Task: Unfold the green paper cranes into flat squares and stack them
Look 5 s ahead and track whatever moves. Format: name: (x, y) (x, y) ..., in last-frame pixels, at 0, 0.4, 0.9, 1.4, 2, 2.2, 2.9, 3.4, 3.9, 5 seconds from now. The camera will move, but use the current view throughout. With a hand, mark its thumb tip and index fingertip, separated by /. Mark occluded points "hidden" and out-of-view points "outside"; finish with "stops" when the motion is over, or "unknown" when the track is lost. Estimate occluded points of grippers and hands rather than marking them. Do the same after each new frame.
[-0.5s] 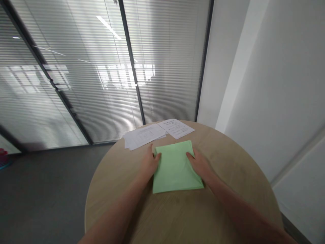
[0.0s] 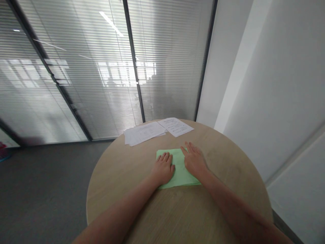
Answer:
left hand: (174, 165)/(172, 155) (171, 160)/(168, 151) (175, 165)/(169, 156) (165, 165)/(160, 155) (166, 163)/(162, 154) (174, 165)/(173, 154) (180, 169)/(179, 158) (180, 168)/(179, 157) (180, 168)/(178, 157) (170, 158)/(166, 148)
right hand: (185, 157)/(181, 148) (177, 160)/(179, 151) (181, 155)/(183, 148) (189, 166)/(187, 156) (199, 162)/(196, 163) (196, 167)/(194, 167) (198, 172)/(196, 156) (199, 171)/(197, 156) (200, 172)/(197, 157) (193, 175)/(190, 163)

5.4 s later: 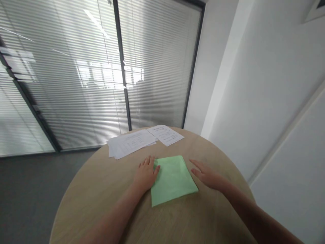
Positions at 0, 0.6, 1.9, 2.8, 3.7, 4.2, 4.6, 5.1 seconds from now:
stack of green paper squares: (172, 178) (171, 180) (167, 182) (170, 188) (167, 181) (170, 176) stops
left hand: (158, 166)/(154, 158) (154, 172)/(154, 173) (154, 161)/(154, 153) (155, 160)/(156, 159) (150, 157)/(151, 157) (163, 168)/(162, 157) (168, 179)/(166, 168) (158, 173)/(156, 164)
right hand: (191, 169)/(188, 161) (183, 167)/(183, 154) (180, 168)/(174, 164) (177, 164)/(174, 169) (176, 170)/(172, 170) (178, 170)/(176, 162) (175, 171)/(171, 158) (181, 173)/(178, 164)

